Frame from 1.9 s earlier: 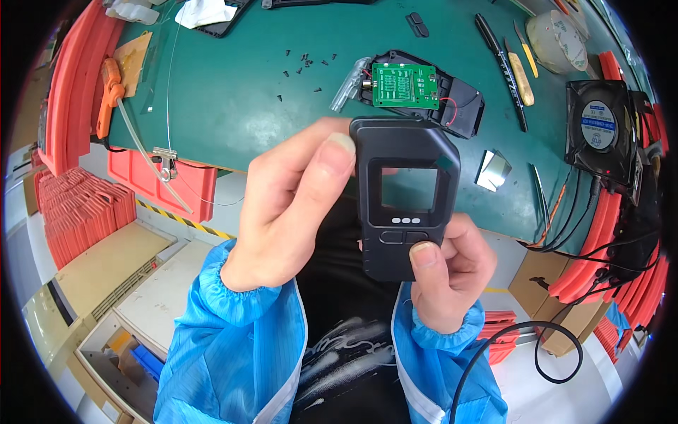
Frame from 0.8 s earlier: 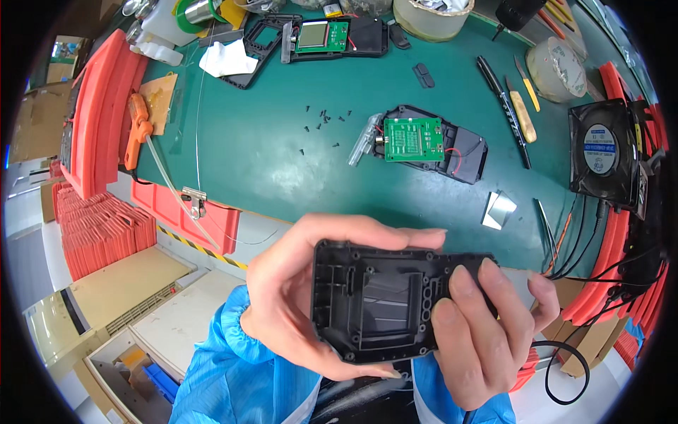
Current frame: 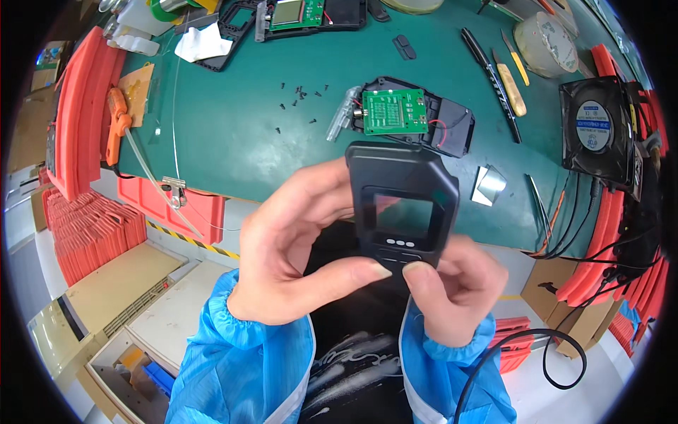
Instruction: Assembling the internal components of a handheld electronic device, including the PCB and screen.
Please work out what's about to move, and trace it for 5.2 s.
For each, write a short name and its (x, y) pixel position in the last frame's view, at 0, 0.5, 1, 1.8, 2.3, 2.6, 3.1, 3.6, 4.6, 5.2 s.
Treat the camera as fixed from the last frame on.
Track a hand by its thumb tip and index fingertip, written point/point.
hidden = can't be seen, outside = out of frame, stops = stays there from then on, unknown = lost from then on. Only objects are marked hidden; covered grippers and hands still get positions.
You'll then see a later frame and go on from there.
black plastic front casing with window: (400, 228) (398, 231) (390, 237) (382, 229) (391, 269) (394, 267) (409, 295) (409, 286) (396, 275) (392, 290)
left hand: (378, 282)/(366, 156) (388, 271)/(356, 154) (346, 175)/(384, 184) (370, 337)/(361, 147) (346, 364)/(379, 175) (345, 369)/(386, 179) (366, 395)/(401, 205) (374, 389)/(397, 197) (367, 375)/(380, 202) (383, 372)/(377, 232)
right hand: (408, 269)/(414, 247) (411, 278)/(410, 252) (407, 282)/(406, 256) (409, 256)/(411, 237) (415, 289)/(427, 289) (410, 301)/(428, 295) (422, 314)/(441, 320) (425, 304)/(441, 312) (419, 304)/(428, 302) (419, 307)/(426, 313)

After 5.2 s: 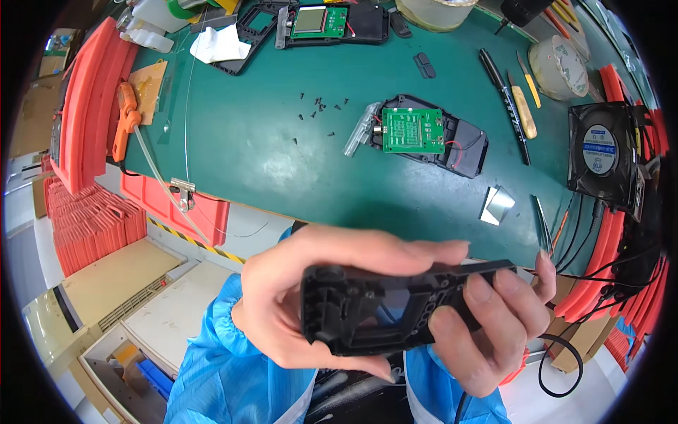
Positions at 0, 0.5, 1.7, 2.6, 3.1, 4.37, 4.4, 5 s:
black plastic front casing with window: (408, 305) (418, 281) (412, 253) (415, 239) (396, 237) (419, 258) stops
metal tweezers: (543, 223) (543, 223) (543, 223) (543, 223) (543, 223) (482, 314) stops
left hand: (394, 383)/(403, 253) (388, 372)/(398, 210) (366, 246)/(392, 185) (400, 284)/(390, 168) (401, 328)/(379, 165) (393, 346)/(406, 217) (393, 346)/(405, 217) (397, 350)/(409, 218)
right hand: (430, 321)/(437, 327) (448, 303)/(446, 299) (407, 305)/(421, 276) (400, 291)/(418, 263) (505, 253)/(518, 240) (487, 363)/(489, 299) (487, 361)/(488, 298) (481, 355)/(489, 291)

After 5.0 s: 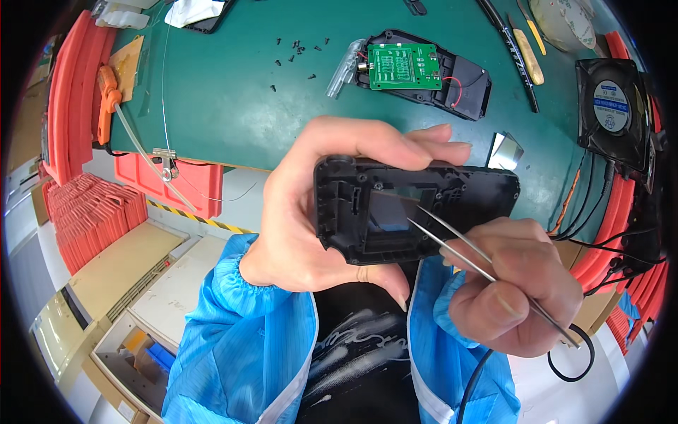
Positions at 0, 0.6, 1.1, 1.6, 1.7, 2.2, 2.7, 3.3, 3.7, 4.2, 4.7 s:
metal tweezers: (495, 275) (496, 268) (491, 266) (491, 263) (493, 263) (493, 265) (490, 263) (489, 270) (490, 265) (490, 268) (488, 263)
right hand: (498, 333)/(505, 248) (493, 316)/(491, 239) (499, 312)/(490, 239) (493, 310)/(499, 234) (495, 312)/(501, 236) (496, 315)/(496, 243) (488, 308)/(495, 241) (497, 319)/(492, 245) (496, 312)/(489, 241) (498, 312)/(492, 242) (498, 311)/(484, 240)

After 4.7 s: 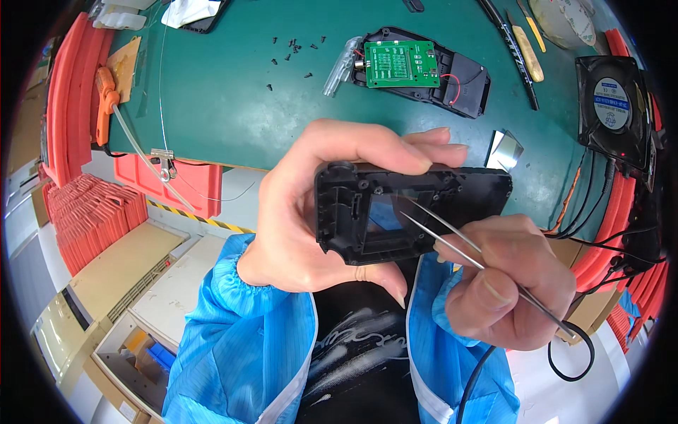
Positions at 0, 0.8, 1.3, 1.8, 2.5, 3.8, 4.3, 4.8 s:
right hand: (496, 314)/(482, 240) (487, 314)/(495, 240) (499, 316)/(487, 245) (482, 314)/(495, 241) (491, 314)/(489, 244) (491, 312)/(491, 242) (492, 309)/(495, 244) (490, 315)/(500, 244)

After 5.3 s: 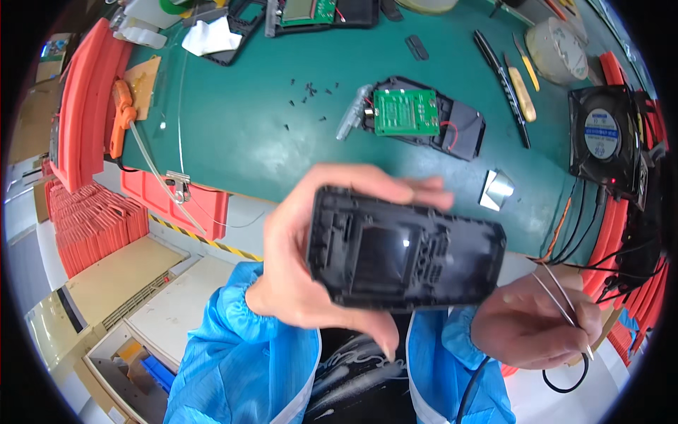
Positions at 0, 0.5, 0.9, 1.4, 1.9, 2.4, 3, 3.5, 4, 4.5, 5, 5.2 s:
black plastic front casing with window: (407, 252) (399, 282) (402, 326) (399, 246) (398, 246) (398, 245) (398, 246) (399, 244) (395, 312) (394, 263) (392, 242) (394, 246)
metal tweezers: (564, 310) (576, 305) (587, 315) (488, 332) (460, 306) (461, 304) (465, 303) (471, 307) (560, 331) (512, 325) (470, 321) (464, 321)
left hand: (378, 376)/(395, 190) (379, 390)/(375, 208) (392, 404)/(365, 258) (406, 345)/(375, 180) (410, 339)/(376, 183) (413, 333)/(374, 182) (411, 336)/(376, 186) (408, 337)/(377, 185) (407, 395)/(361, 254) (396, 361)/(360, 191) (418, 317)/(356, 204) (416, 316)/(353, 203)
right hand: (580, 352)/(582, 311) (585, 351)/(592, 301) (583, 342)/(607, 306) (466, 383)/(519, 327) (415, 340)/(480, 300) (420, 323)/(475, 299) (423, 327)/(486, 298) (431, 335)/(492, 300) (562, 377)/(586, 332) (519, 390)/(550, 328) (479, 381)/(502, 306) (471, 385)/(502, 311)

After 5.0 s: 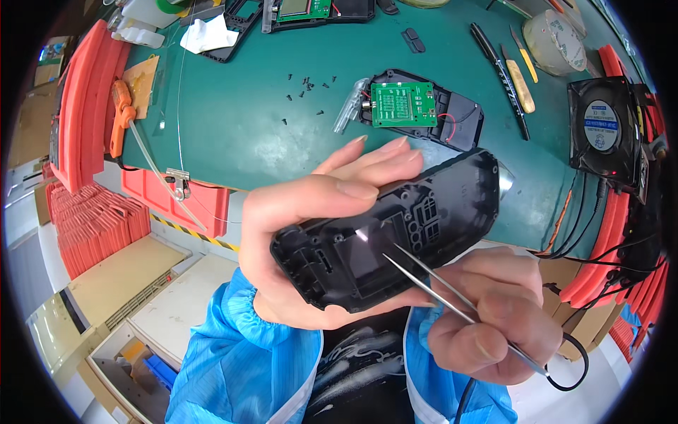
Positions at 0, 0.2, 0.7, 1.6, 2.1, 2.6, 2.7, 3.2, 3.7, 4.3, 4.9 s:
metal tweezers: (466, 310) (460, 310) (444, 305) (448, 301) (446, 305) (451, 301) stops
left hand: (417, 308)/(350, 195) (414, 308)/(347, 194) (407, 310)/(333, 172) (407, 306)/(339, 177) (406, 306)/(344, 179) (404, 307)/(344, 180) (403, 309)/(343, 178) (403, 306)/(344, 179) stops
right hand: (475, 371)/(498, 295) (467, 374)/(498, 300) (410, 346)/(478, 285) (409, 335)/(470, 269) (402, 346)/(480, 283) (411, 333)/(482, 276) (413, 332)/(480, 276) (411, 333)/(480, 278) (408, 330)/(472, 275) (417, 335)/(478, 281) (416, 348)/(475, 284)

